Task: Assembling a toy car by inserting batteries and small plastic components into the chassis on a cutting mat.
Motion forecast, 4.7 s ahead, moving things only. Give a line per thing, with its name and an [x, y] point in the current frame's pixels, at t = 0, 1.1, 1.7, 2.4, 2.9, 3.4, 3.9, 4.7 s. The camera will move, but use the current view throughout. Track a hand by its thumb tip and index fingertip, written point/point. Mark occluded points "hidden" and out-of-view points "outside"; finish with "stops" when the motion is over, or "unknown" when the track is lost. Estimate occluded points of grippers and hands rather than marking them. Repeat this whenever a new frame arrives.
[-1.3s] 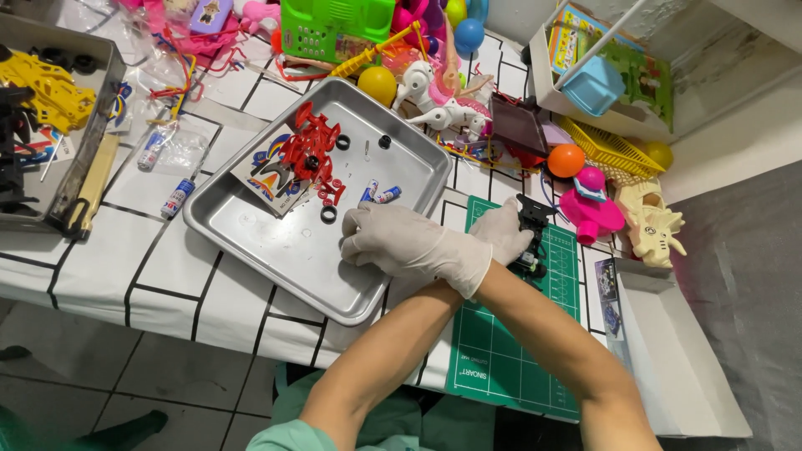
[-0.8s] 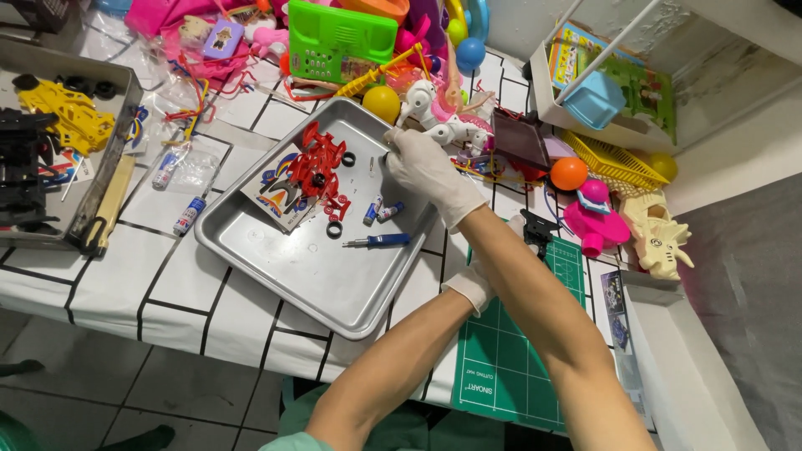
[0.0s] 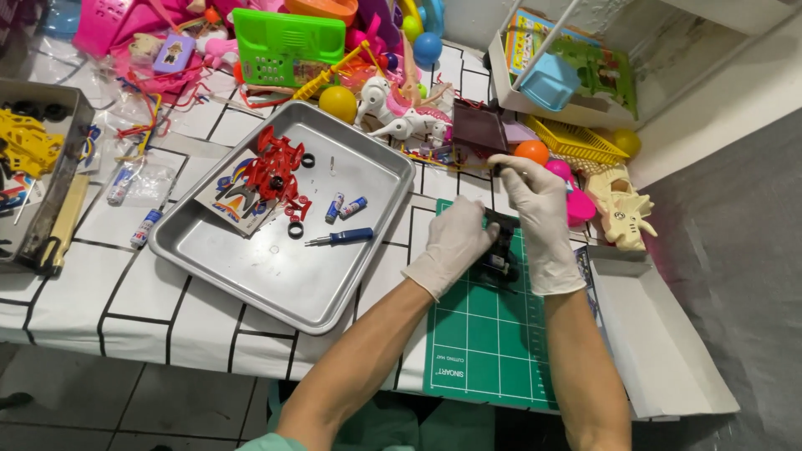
left hand: [500, 226]/[482, 220] [515, 206]/[520, 183] [517, 219]/[524, 193] [502, 217]/[513, 198] [503, 215]/[515, 201] [512, 201]/[514, 191] [507, 215]/[514, 203] [505, 207]/[511, 200]
right hand: [501, 170]/[497, 154] [535, 227]/[520, 204] [527, 218]/[523, 212] [519, 218]/[512, 214] [514, 211]/[509, 208] [522, 212]/[514, 210] [512, 217]/[507, 216] [517, 213]/[509, 216]

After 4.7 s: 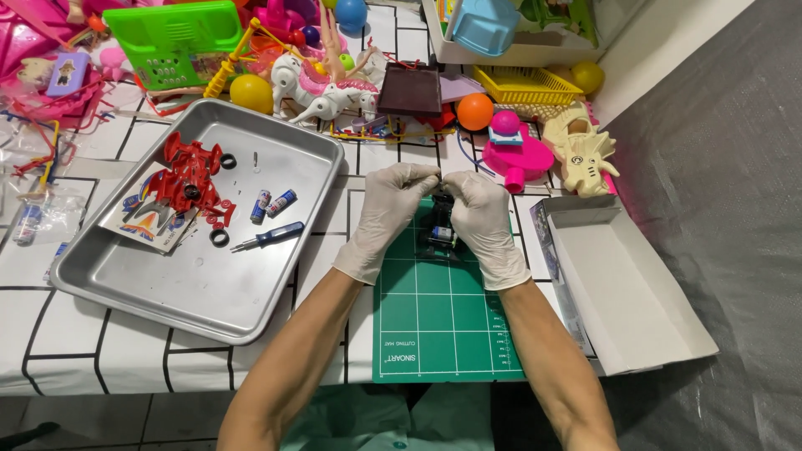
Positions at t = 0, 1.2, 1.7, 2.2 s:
black rubber tire: [228, 160] hidden hidden [298, 129]
left hand: [437, 177]/[441, 168] [260, 146]/[265, 135] [230, 161]/[227, 152] [321, 137]/[315, 128]

